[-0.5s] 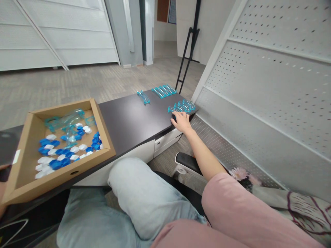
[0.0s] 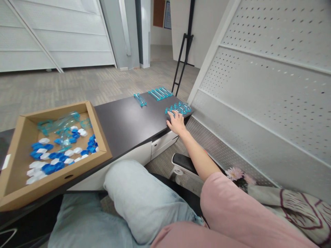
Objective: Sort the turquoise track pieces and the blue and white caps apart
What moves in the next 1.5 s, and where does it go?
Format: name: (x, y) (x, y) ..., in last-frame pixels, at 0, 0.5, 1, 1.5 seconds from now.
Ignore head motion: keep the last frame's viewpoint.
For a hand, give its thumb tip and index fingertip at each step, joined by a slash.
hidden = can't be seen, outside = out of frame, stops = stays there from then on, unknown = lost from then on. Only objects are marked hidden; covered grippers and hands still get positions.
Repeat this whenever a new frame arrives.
curved turquoise track piece: (65, 137) (65, 137) (65, 137) (58, 142)
right hand: (167, 121)/(166, 112) (154, 129)/(152, 124) (81, 141)/(79, 139) (61, 149)/(58, 151)

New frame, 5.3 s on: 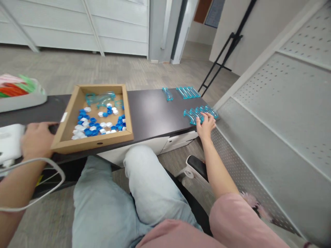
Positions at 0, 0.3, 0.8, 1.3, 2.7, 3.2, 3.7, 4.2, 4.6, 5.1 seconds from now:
short turquoise track piece: hidden hidden (111, 96) (114, 94) (156, 91) stops
long turquoise track piece: (106, 99) (106, 99) (106, 99) (106, 99) (106, 99) (106, 99) (105, 98) (98, 86) (109, 74) (118, 74)
curved turquoise track piece: hidden hidden hidden hidden (99, 100) (99, 100) (99, 100) (108, 106) (105, 106) (114, 112)
right hand: (197, 118)/(197, 113) (173, 120)/(169, 117) (119, 105)/(116, 99) (114, 99)/(112, 89) (147, 98)/(154, 90) (147, 97)/(147, 90) (112, 101)/(107, 91) (103, 94)/(107, 91) (104, 81)/(116, 87) (114, 77)/(118, 85)

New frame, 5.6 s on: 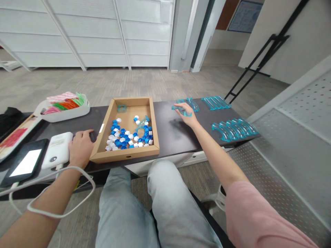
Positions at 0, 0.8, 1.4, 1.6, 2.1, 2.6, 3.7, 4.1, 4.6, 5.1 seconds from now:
long turquoise track piece: (180, 110) (177, 123) (181, 130) (176, 127) (204, 100) (195, 101) (193, 109) (190, 114) stops
long turquoise track piece: (193, 105) (193, 105) (193, 105) (193, 105) (193, 105) (193, 105) (193, 114) stops
left hand: (97, 136)/(92, 131) (101, 136)/(91, 131) (102, 134)/(92, 131) (98, 134)/(91, 131) (102, 134)/(91, 131) (96, 134)/(90, 132) (102, 135)/(91, 132) (105, 136)/(91, 132) (105, 136)/(91, 131) (106, 134)/(91, 132)
right hand: (174, 109)/(172, 105) (175, 129)/(176, 122) (180, 131)/(180, 125) (179, 134)/(177, 129) (204, 105)/(203, 103) (199, 104)/(198, 104) (193, 112)/(196, 113) (190, 121)/(193, 111) (187, 123)/(189, 114) (188, 123)/(189, 114)

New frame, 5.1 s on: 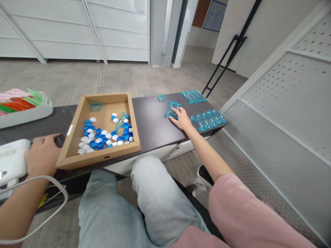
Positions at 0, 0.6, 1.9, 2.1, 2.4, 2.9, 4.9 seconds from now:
long turquoise track piece: (170, 110) (171, 101) (171, 97) (172, 98) stops
long turquoise track piece: (176, 108) (176, 100) (176, 95) (180, 98) stops
curved turquoise track piece: (121, 121) (121, 121) (121, 121) (121, 121) (121, 121) (119, 122) (189, 123)
left hand: (78, 136)/(58, 136) (66, 137)/(57, 136) stops
right hand: (170, 117)/(170, 108) (173, 107)/(172, 104) (170, 104)/(172, 97) (163, 101)/(164, 96) (116, 107)/(116, 106) (123, 121)/(117, 122) (190, 126)/(189, 125)

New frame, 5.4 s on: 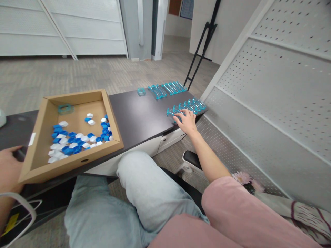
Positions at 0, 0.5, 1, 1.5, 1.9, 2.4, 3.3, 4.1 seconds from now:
short turquoise track piece: (66, 109) (66, 109) (66, 109) (69, 102) (142, 98) (143, 95) (141, 94) (145, 96)
right hand: (174, 116)/(174, 115) (177, 111)/(175, 113) (84, 113)/(78, 110) (73, 107)/(74, 104) (141, 102)/(138, 95) (142, 98)/(140, 90) (137, 96)/(134, 91) (133, 104)/(140, 97)

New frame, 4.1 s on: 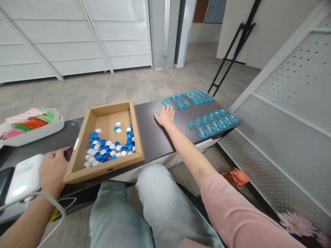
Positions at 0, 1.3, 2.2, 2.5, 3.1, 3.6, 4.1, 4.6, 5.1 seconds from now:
white hexagonal cap: (119, 131) (119, 131) (120, 131) (119, 124) (119, 111) (140, 104) (146, 116) (139, 116) hidden
left hand: (74, 151)/(67, 148) (75, 152)/(70, 148) (76, 149)/(73, 146) (77, 149)/(71, 145) (79, 155)/(86, 144) (79, 157)/(86, 142) (78, 155)/(78, 147) (78, 154)/(80, 146) (81, 153)/(81, 145)
right hand: (155, 114)/(163, 106) (151, 114)/(149, 116) (120, 132)/(119, 130) (116, 128)/(116, 125) (114, 111)/(121, 111) (135, 106)/(139, 106) (145, 119)/(142, 113) (144, 118)/(143, 114) (120, 127)/(120, 125)

